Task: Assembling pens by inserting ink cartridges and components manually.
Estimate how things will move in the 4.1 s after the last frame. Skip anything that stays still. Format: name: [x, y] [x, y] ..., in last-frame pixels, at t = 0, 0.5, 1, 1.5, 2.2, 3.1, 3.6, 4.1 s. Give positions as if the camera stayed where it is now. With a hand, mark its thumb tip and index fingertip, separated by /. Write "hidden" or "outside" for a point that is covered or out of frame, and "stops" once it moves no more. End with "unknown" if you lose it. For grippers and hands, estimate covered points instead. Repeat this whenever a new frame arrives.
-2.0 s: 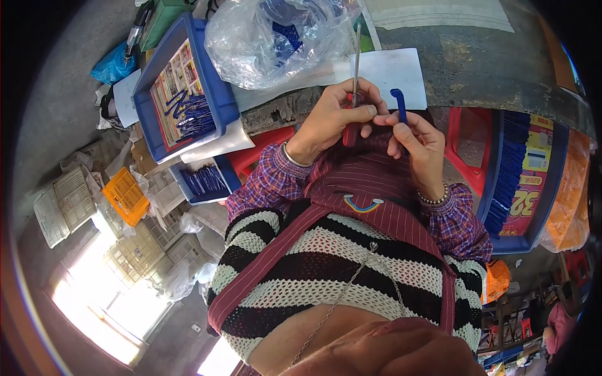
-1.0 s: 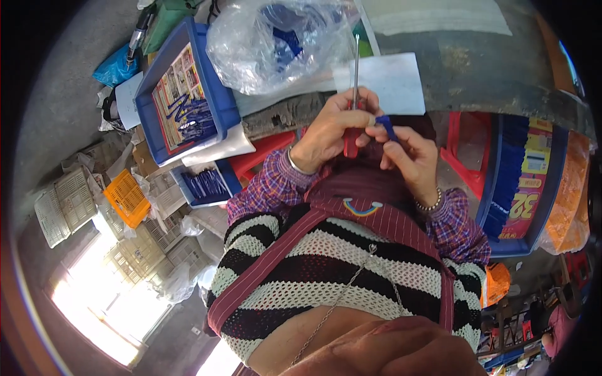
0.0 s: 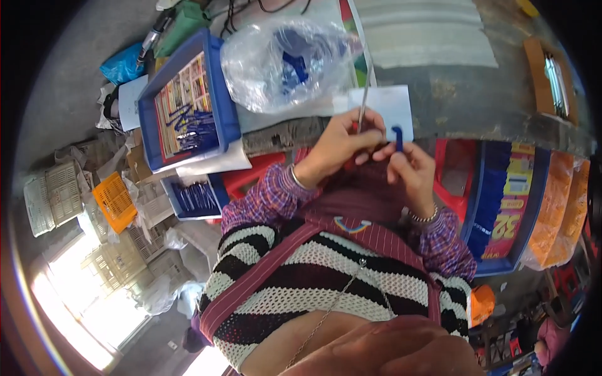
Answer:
red-handled screwdriver: [363, 107] [350, 114] [337, 100] [323, 137] [347, 116] [368, 121] [373, 131] [373, 134]
blue hooked plastic stick: [399, 147] [387, 142] [371, 140] [371, 143] [370, 142] [411, 161] [402, 170] [390, 180]
left hand: [380, 136]/[380, 130] [369, 126]/[369, 120] [352, 113]/[357, 107] [347, 138]/[352, 128] [364, 133]/[368, 126] [380, 143]/[384, 136] [385, 158]/[390, 147] [384, 159]/[390, 145]
right hand: [394, 154]/[385, 150] [387, 152]/[378, 143] [373, 148]/[362, 147] [371, 148]/[362, 146] [369, 148]/[361, 149] [406, 165]/[397, 160] [397, 178]/[387, 169] [388, 182]/[382, 171]

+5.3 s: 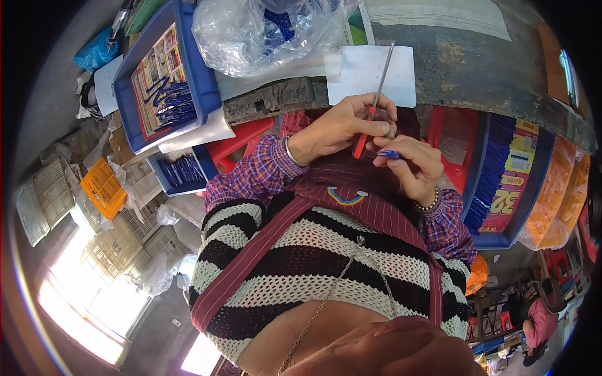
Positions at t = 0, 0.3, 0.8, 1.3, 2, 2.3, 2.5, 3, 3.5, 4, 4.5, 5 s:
red-handled screwdriver: [375, 103] [373, 99] [372, 97] [370, 96] [333, 66] [322, 77] [266, 138] [352, 98] [351, 67] [334, 61] [337, 60] [350, 73]
blue hooked plastic stick: [392, 155] [415, 138] [413, 131] [414, 127] [367, 104] [366, 103] [369, 107] [370, 106] [372, 105] [371, 106] [380, 107] [392, 109]
left hand: [390, 130]/[393, 118] [389, 126]/[393, 115] [386, 127]/[391, 114] [387, 123]/[389, 114] [353, 86]/[364, 81] [344, 92]/[352, 84] [354, 107]/[360, 101] [364, 104]/[374, 95] [362, 92]/[371, 82] [356, 81]/[359, 72] [358, 81]/[363, 72] [366, 97]/[370, 86]
right hand: [386, 160]/[382, 149] [405, 147]/[395, 140] [407, 141]/[395, 134] [408, 136]/[394, 131] [365, 115]/[355, 111] [365, 113]/[355, 110] [365, 113]/[355, 110] [364, 114]/[354, 113] [368, 113]/[359, 111] [371, 113]/[360, 111] [381, 114]/[368, 114] [398, 110]/[392, 122]

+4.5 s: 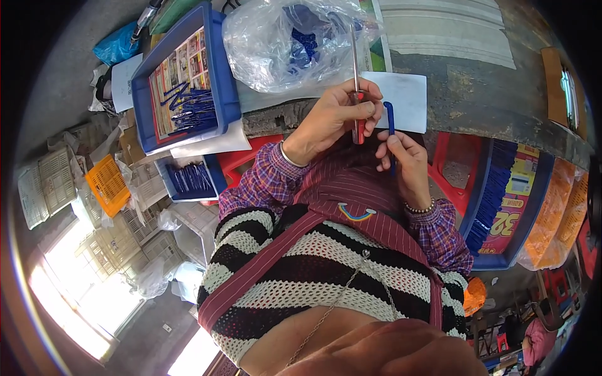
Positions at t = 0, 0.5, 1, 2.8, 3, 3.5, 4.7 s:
red-handled screwdriver: [357, 85] [367, 97] [343, 121] [342, 117] [347, 93] [363, 115] [356, 96]
blue hooked plastic stick: [391, 131] [403, 133] [392, 133] [384, 129] [380, 126] hidden [387, 143]
left hand: [375, 105]/[379, 97] [380, 121]/[384, 111] [328, 132]/[341, 113] [322, 121]/[338, 109] [359, 114]/[366, 113] [382, 127]/[386, 121] [375, 117]/[376, 107]
right hand: [392, 137]/[380, 137] [408, 135]/[402, 145] [400, 135]/[392, 145] [387, 134]/[375, 140] [384, 132]/[372, 135] [382, 133]/[373, 138] [395, 142]/[375, 146]

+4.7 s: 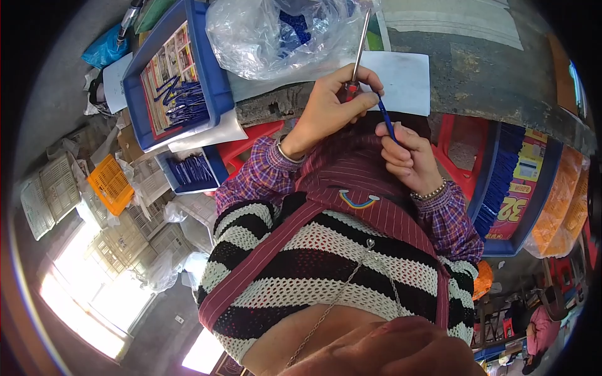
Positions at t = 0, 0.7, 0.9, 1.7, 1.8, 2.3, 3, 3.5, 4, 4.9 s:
red-handled screwdriver: [354, 77] [355, 80] [355, 81] [357, 83] [357, 83] [359, 82] [346, 73] [358, 85] [365, 90] [367, 100]
blue hooked plastic stick: [389, 127] [386, 128] [388, 124] [389, 122] [389, 122] [388, 125] [428, 124] [504, 166] [505, 141] hidden
left hand: [376, 99]/[376, 89] [376, 103]/[377, 90] [376, 105]/[377, 93] [374, 111]/[378, 99] [376, 111]/[378, 99] [376, 107]/[378, 97] [368, 104]/[370, 94] [375, 110]/[380, 102] [381, 112]/[384, 106] [380, 124]/[383, 117]
right hand: [398, 125]/[377, 130] [390, 127]/[381, 115] [391, 129]/[386, 115] [392, 132]/[391, 119] [392, 131]/[391, 118] [393, 128]/[386, 116] [434, 130]/[430, 116] [511, 164]/[513, 156] [513, 142]/[513, 136] outside/[391, 333]

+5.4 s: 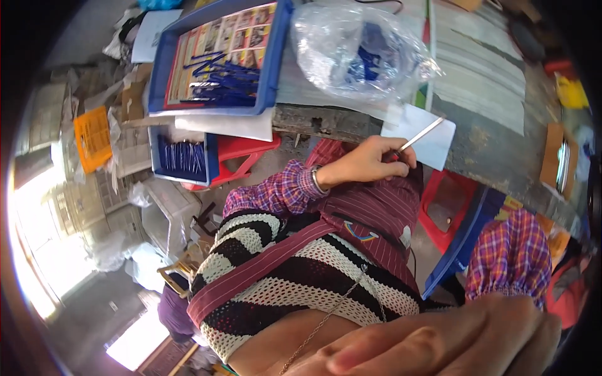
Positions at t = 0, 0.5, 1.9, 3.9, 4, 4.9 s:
red-handled screwdriver: [403, 149] [397, 160] [253, 62] [414, 177] [413, 178] [392, 172]
blue hooked plastic stick: hidden hidden hidden [417, 157] [416, 157] [434, 165]
left hand: [406, 173]/[411, 167] [403, 176]/[411, 176] [256, 73]/[256, 58] [402, 167]/[414, 164] [401, 168]/[415, 165] [389, 163]/[418, 165]

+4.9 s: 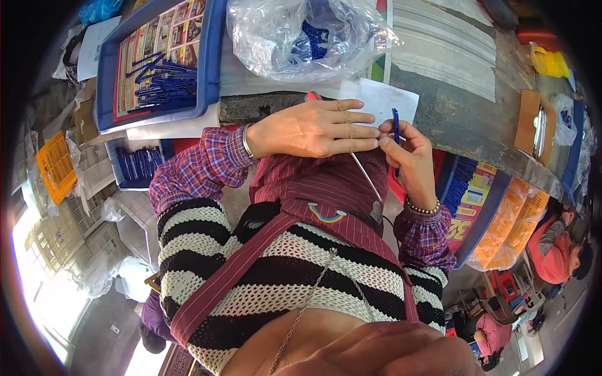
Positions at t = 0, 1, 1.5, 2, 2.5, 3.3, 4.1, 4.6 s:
red-handled screwdriver: [350, 152] [323, 48] [323, 44] [314, 36] [362, 87] [375, 84] [369, 119] [367, 121]
blue hooked plastic stick: [396, 139] [407, 148] [402, 149] [376, 154] [373, 149] [354, 145] [362, 149] [363, 148]
left hand: [345, 144]/[377, 142] [314, 52]/[326, 38] [318, 49]/[320, 40] [318, 46]/[321, 38] [360, 97]/[368, 96] [365, 88]/[373, 83] [359, 122]/[367, 120] [360, 124]/[364, 123]
right hand: [383, 140]/[382, 128] [426, 124]/[417, 134] [417, 131]/[397, 125] [385, 146]/[361, 134] [370, 150]/[358, 136] [353, 148]/[342, 140] [360, 141]/[350, 142] [360, 140]/[351, 143]

